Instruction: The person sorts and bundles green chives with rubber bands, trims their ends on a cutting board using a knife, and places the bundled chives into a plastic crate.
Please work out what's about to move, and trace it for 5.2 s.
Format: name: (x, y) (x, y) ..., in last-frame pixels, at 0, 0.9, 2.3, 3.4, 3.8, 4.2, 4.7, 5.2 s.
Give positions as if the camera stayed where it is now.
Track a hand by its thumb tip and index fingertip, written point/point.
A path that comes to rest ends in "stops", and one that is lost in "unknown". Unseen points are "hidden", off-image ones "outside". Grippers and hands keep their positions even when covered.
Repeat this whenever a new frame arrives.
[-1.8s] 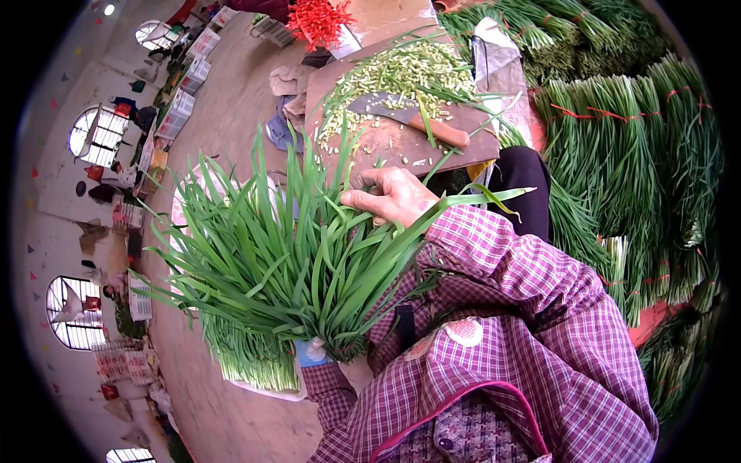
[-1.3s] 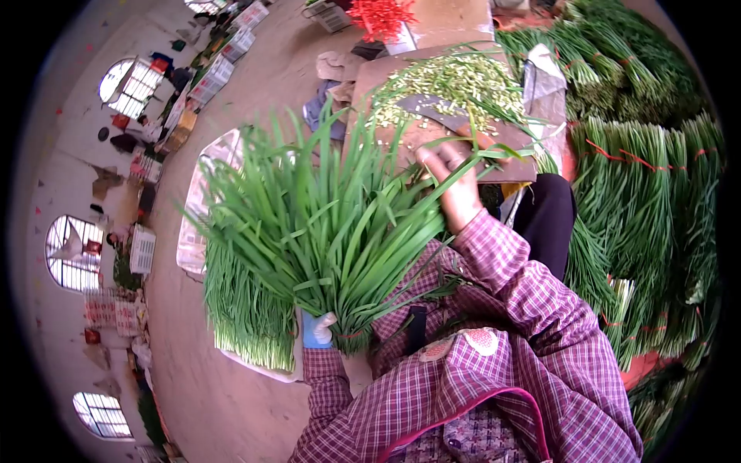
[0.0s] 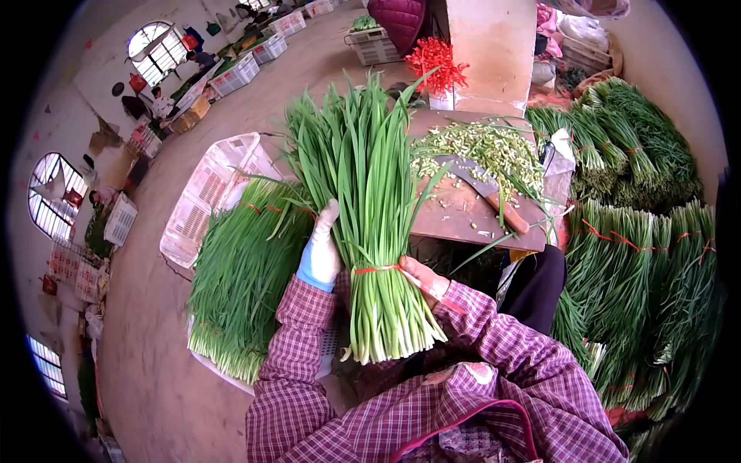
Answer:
bundle of green chives with red tie: (368, 214) (360, 258) (385, 264) (381, 257) (386, 265) (382, 267) (381, 271) (388, 256)
left hand: (329, 206)/(352, 197) (345, 289)/(349, 283) (365, 302)/(361, 289) (371, 296)/(370, 280) (366, 298)/(366, 295) (370, 298)/(365, 284) (382, 297)/(376, 279) (383, 300)/(370, 279)
right hand: (399, 258)/(372, 263) (408, 244)/(411, 241) (421, 254)/(427, 250) (374, 280)/(381, 275) (371, 315)/(370, 313) (418, 319)/(419, 318) (381, 265)/(371, 253) (375, 279)/(371, 268)

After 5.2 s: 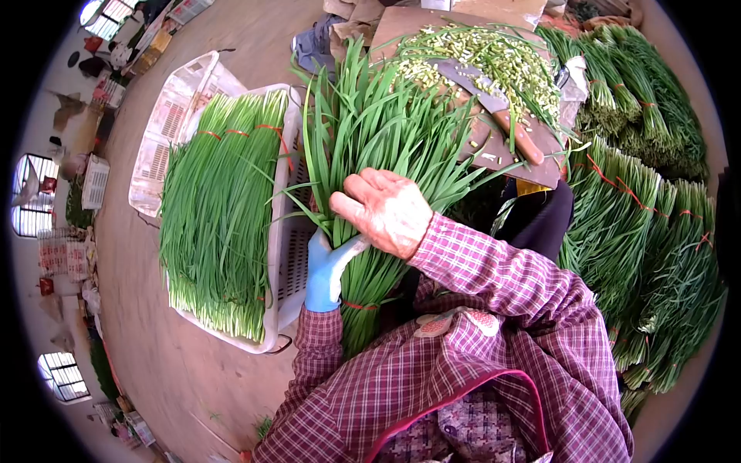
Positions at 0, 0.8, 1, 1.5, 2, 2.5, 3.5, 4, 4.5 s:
bundle of green chives with red tie: (370, 185) (377, 195) (375, 194) (392, 190) (397, 197) (396, 200) (384, 196) (345, 204) (349, 205)
left hand: (367, 239)/(349, 211) (362, 238)/(357, 226) (360, 242)/(358, 230) (375, 242)/(372, 231) (386, 244)/(376, 223) (389, 243)/(378, 223) (360, 242)/(357, 227) (304, 242)/(308, 218) (327, 245)/(318, 220)
right hand: (355, 219)/(349, 205) (376, 149)/(387, 141) (441, 86)/(438, 81) (369, 87)/(392, 80) (380, 74)/(378, 54) (359, 103)/(354, 92) (416, 98)/(419, 84) (443, 208)/(436, 187) (476, 154)/(468, 135)

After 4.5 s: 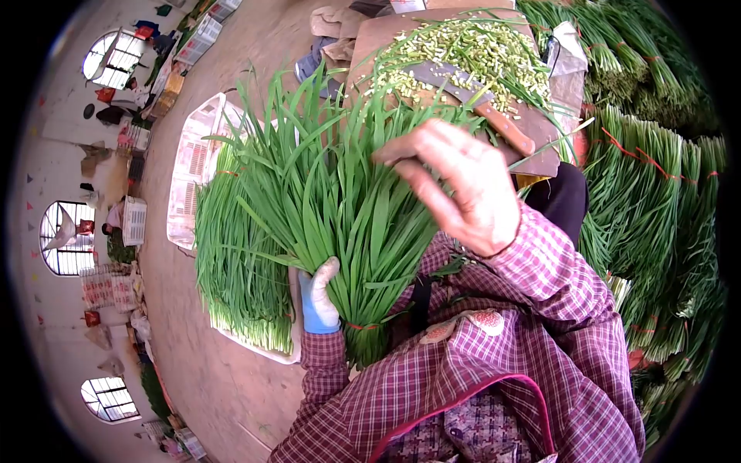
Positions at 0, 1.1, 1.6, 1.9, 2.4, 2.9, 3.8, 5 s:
bundle of green chives with red tie: (345, 226) (343, 226) (357, 223) (362, 226) (346, 237) stops
left hand: (327, 265)/(320, 243) (323, 265)/(319, 243) (329, 265)/(324, 244) (323, 263)/(332, 247) (307, 263)/(310, 244) (310, 268)/(314, 247) (328, 267)/(318, 246) (329, 265)/(317, 243)
right hand: (413, 171)/(394, 157) (358, 213)/(364, 204) (387, 153)/(388, 154) (449, 107)/(441, 101) (406, 253)/(412, 238) (404, 252)/(410, 236) (375, 243)/(381, 229) (378, 253)/(380, 241)

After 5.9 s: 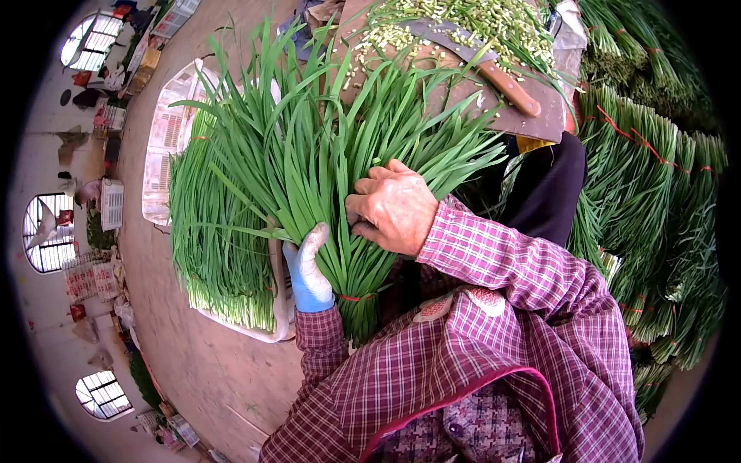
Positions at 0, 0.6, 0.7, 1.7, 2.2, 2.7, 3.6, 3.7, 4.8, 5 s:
bundle of green chives with red tie: (336, 197) (334, 193) (334, 185) (328, 216) (311, 213) (300, 210) (326, 145) (325, 144) (326, 143) (329, 157)
left hand: (313, 230)/(304, 208) (307, 229)/(300, 207) (305, 230)/(291, 208) (292, 248)/(288, 224) (293, 257)/(267, 225) (278, 257)/(259, 220) (289, 204)/(279, 161) (347, 197)/(285, 155) (340, 200)/(295, 159) (310, 195)/(294, 164)
right hand: (362, 230)/(364, 216) (377, 185)/(362, 165) (338, 234)/(317, 203) (408, 245)/(382, 228) (424, 238)/(396, 232) (444, 196)/(426, 189) (332, 156)/(344, 115) (320, 163)/(336, 114) (327, 170)/(337, 122) (350, 164)/(347, 136)

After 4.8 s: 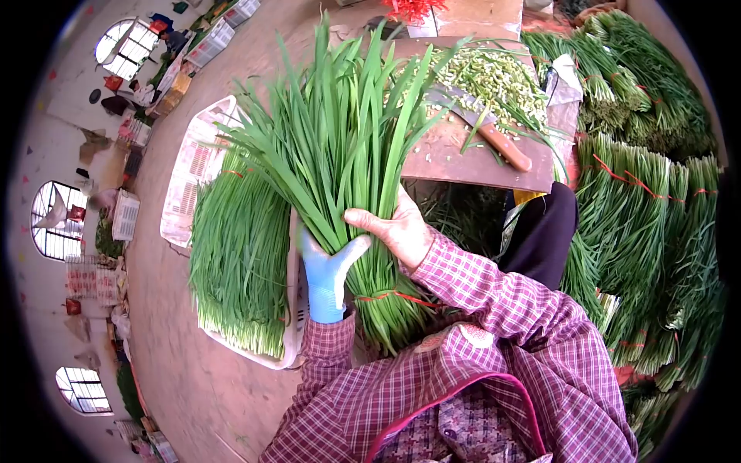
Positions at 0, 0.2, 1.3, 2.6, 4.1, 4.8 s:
bundle of green chives with red tie: (350, 191) (351, 203) (327, 208) (334, 201) (310, 191) (321, 199)
left hand: (358, 239)/(322, 202) (333, 233)/(321, 207) (329, 232)/(308, 211) (326, 235)/(310, 215) (300, 253)/(287, 230) (316, 253)/(305, 231)
right hand: (350, 213)/(360, 175) (369, 209)/(368, 187) (362, 249)/(370, 240) (349, 281)/(356, 270) (397, 80)/(401, 56) (471, 32)/(457, 48)

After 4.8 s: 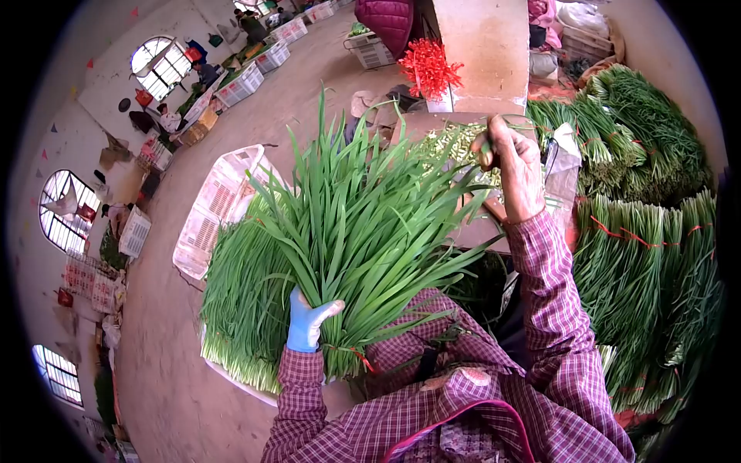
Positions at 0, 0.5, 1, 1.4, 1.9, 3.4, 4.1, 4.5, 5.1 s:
bundle of green chives with red tie: (347, 255) (357, 260) (311, 215) (339, 209) (415, 176) (375, 214) (358, 197) (352, 198) (352, 198)
knife with wooden handle: (486, 199) (486, 199) (486, 199) (486, 199) (486, 199) (484, 186) (497, 173) (474, 186) (461, 196)
left hand: (338, 300)/(330, 281) (350, 298)/(336, 271) (288, 239)/(280, 222) (275, 189)/(296, 172) (329, 318)/(367, 282) (402, 208)/(417, 187) (432, 210)/(424, 148) (431, 203)/(420, 161) (431, 198)/(422, 165)
right hand: (481, 127)/(471, 139) (389, 199)/(393, 195) (463, 193)/(477, 150) (396, 227)/(391, 174) (398, 173)/(431, 123) (490, 208)/(494, 192) (500, 195)/(499, 189) (475, 230)/(486, 220) (464, 232)/(475, 229)

